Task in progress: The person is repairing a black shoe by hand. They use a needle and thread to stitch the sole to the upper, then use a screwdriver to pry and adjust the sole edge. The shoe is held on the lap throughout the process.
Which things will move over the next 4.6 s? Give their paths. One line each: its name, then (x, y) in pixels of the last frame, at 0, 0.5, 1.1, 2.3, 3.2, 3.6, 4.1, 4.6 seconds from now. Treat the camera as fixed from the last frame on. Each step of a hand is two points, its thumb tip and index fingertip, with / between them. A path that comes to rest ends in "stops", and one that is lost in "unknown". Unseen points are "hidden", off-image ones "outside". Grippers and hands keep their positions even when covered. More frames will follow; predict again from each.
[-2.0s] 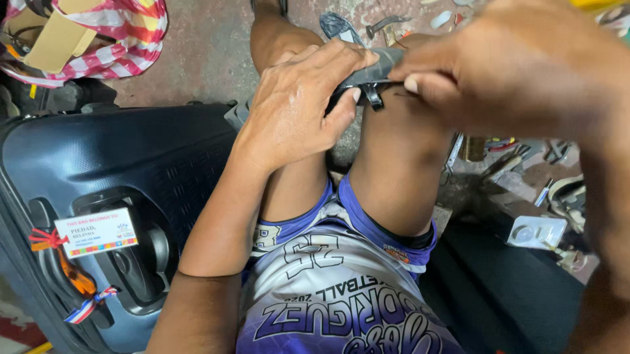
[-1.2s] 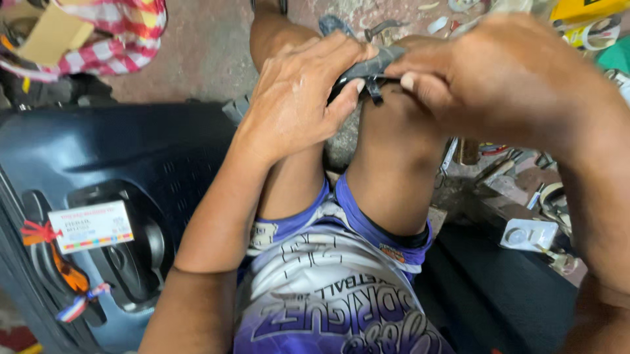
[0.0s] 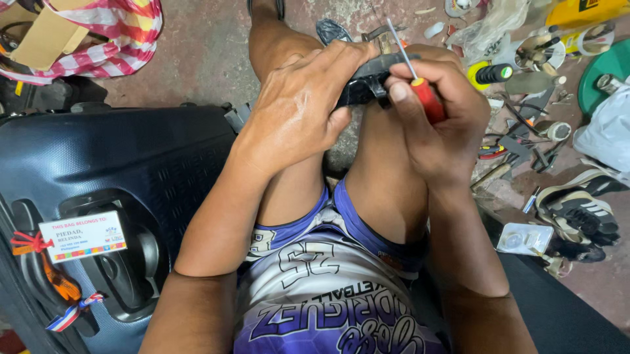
black shoe with grey sole: (356, 84) (347, 95) (291, 120) (296, 127) (294, 122) (297, 122) (292, 121) (292, 120)
red-handled screwdriver: (417, 83) (416, 65) (406, 124) (363, 130) (351, 122) (382, 133) (420, 146) (387, 123)
left hand: (349, 110)/(371, 44) (335, 91)/(337, 44) (318, 136)/(336, 146) (340, 130)/(350, 130) (341, 122)/(344, 116) (341, 125)/(342, 113) (337, 119)/(339, 112) (334, 114)/(340, 107)
right hand: (393, 85)/(399, 72) (399, 74)/(406, 62) (380, 127)/(395, 121) (389, 154)/(376, 133) (387, 155)/(363, 125) (387, 144)/(372, 119) (390, 154)/(403, 134) (357, 128)/(375, 125)

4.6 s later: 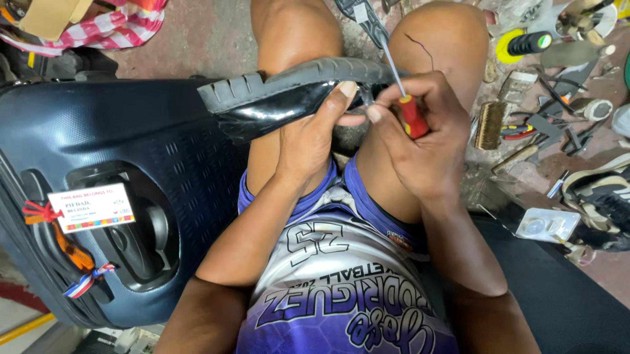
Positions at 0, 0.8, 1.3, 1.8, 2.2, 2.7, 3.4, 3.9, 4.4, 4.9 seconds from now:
red-handled screwdriver: (406, 99) (402, 93) (406, 102) (387, 108) (398, 98) (395, 94) (387, 105) (384, 99) (382, 99) (423, 132)
left hand: (347, 88)/(353, 80) (354, 91)/(357, 95) (350, 98)/(359, 92) (348, 98)/(356, 94) (352, 95)/(358, 93) (356, 94)/(361, 96) (358, 96)/(362, 94) (354, 97)/(364, 97) (352, 95)/(361, 92) (356, 95)/(367, 96)
right hand: (372, 105)/(392, 102) (371, 99)/(391, 90) (382, 108)/(404, 86) (363, 114)/(377, 102) (373, 92)/(386, 95) (366, 92)/(387, 97) (406, 136)/(404, 110) (408, 143)/(394, 101) (409, 137)/(396, 101) (411, 143)/(388, 98)

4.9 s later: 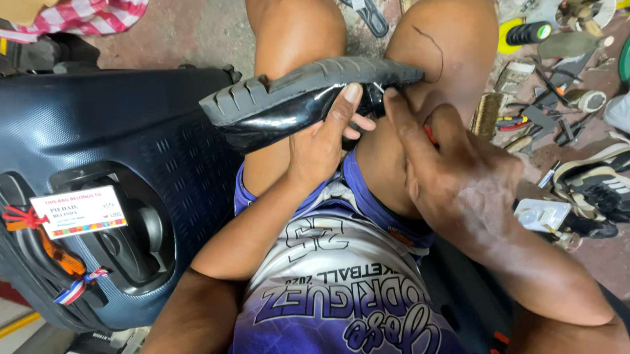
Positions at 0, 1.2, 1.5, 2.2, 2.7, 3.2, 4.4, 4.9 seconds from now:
black shoe with grey sole: (305, 98) (302, 96) (300, 96) (308, 95) (309, 97) (304, 98) (315, 92) (318, 93)
red-handled screwdriver: (425, 130) (394, 105) (385, 97) (396, 102) (386, 99) (407, 106) (396, 92) (406, 104)
right hand: (413, 140)/(390, 94) (393, 112)/(391, 95) (420, 149)/(403, 110) (427, 122)/(423, 110) (431, 129)/(429, 123) (414, 135)/(404, 105) (374, 88)/(385, 91) (421, 116)/(417, 94)

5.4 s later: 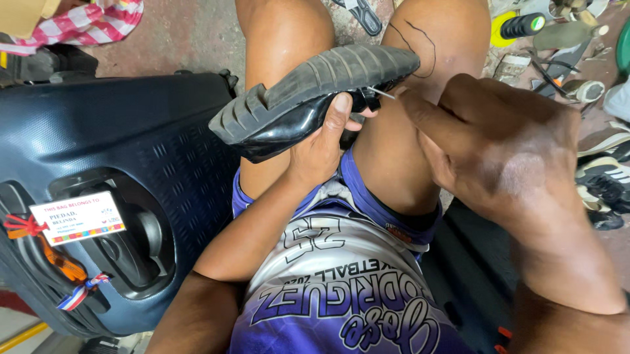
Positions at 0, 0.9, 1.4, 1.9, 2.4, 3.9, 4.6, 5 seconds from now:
black shoe with grey sole: (311, 96) (305, 102) (307, 99) (309, 101) (307, 98) (309, 91) (307, 98) (294, 99)
red-handled screwdriver: (389, 95) (409, 106) (432, 109) (417, 98) (432, 108) (401, 89) (390, 89) (420, 93)
left hand: (343, 100)/(364, 93) (337, 94)/(359, 85) (339, 96)/(359, 84) (345, 96)/(368, 91) (340, 95)/(359, 82) (339, 95)/(359, 77) (339, 97)/(359, 84) (330, 105)/(353, 90)
right hand: (423, 109)/(411, 98) (416, 131)/(390, 94) (429, 125)/(411, 100) (423, 137)/(408, 100) (437, 140)/(406, 100) (376, 86)/(387, 85) (368, 86)/(381, 83) (392, 90)/(405, 51)

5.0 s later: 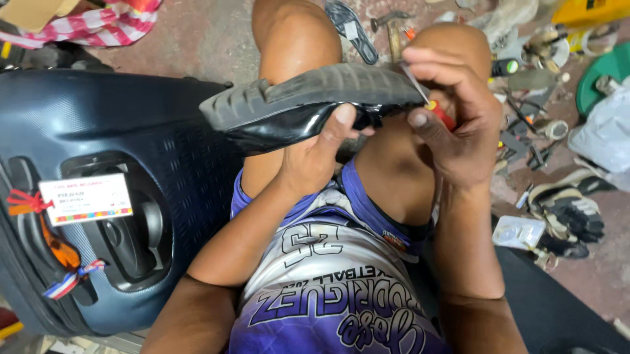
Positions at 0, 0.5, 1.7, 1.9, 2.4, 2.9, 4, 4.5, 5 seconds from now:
black shoe with grey sole: (311, 104) (348, 125) (353, 122) (350, 121) (364, 118) (381, 126) (370, 125) (374, 128) (374, 129)
red-handled screwdriver: (431, 105) (462, 82) (390, 161) (377, 147) (384, 127) hidden (390, 120) (392, 119) (426, 133)
left hand: (346, 111)/(365, 101) (379, 234)/(379, 177) (331, 114)/(318, 52) (330, 111)/(314, 51) (367, 104)/(344, 53) (391, 105)/(371, 58) (363, 104)/(360, 59) (373, 108)/(369, 64) (382, 115)/(367, 63)
right hand: (406, 101)/(419, 68) (436, 83)/(427, 72) (388, 158)/(384, 132) (377, 151)/(371, 122) (406, 149)/(394, 117) (412, 131)/(405, 115) (409, 148)/(403, 123) (414, 137)/(401, 114) (406, 149)/(402, 118)

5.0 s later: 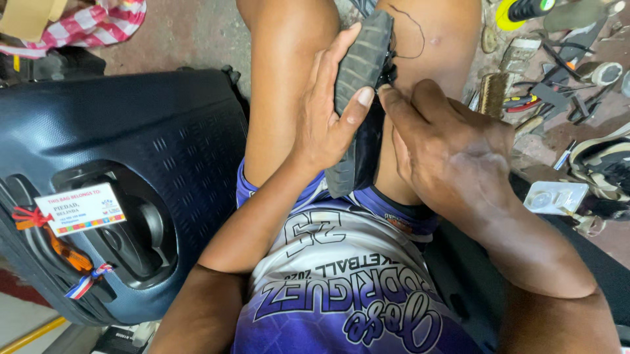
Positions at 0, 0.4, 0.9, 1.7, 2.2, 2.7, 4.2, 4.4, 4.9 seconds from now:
black shoe with grey sole: (364, 106) (363, 108) (348, 116) (353, 81) (263, 43) outside outside outside outside
red-handled screwdriver: (414, 106) (447, 116) (425, 77) (510, 55) (392, 54) hidden outside outside outside
left hand: (370, 90)/(351, 34) (353, 91)/(347, 35) (328, 91)/(348, 33) (181, 127)/(228, 97) (274, 64)/(296, 67) outside/(254, 6) (372, 50)/(340, 40) (365, 44)/(341, 31) (362, 41)/(358, 21)
right hand: (397, 126)/(389, 92) (409, 107)/(421, 81) (386, 75)/(399, 60) (449, 63)/(469, 26) (334, 42)/(344, 3) outside outside outside (374, 3)/outside

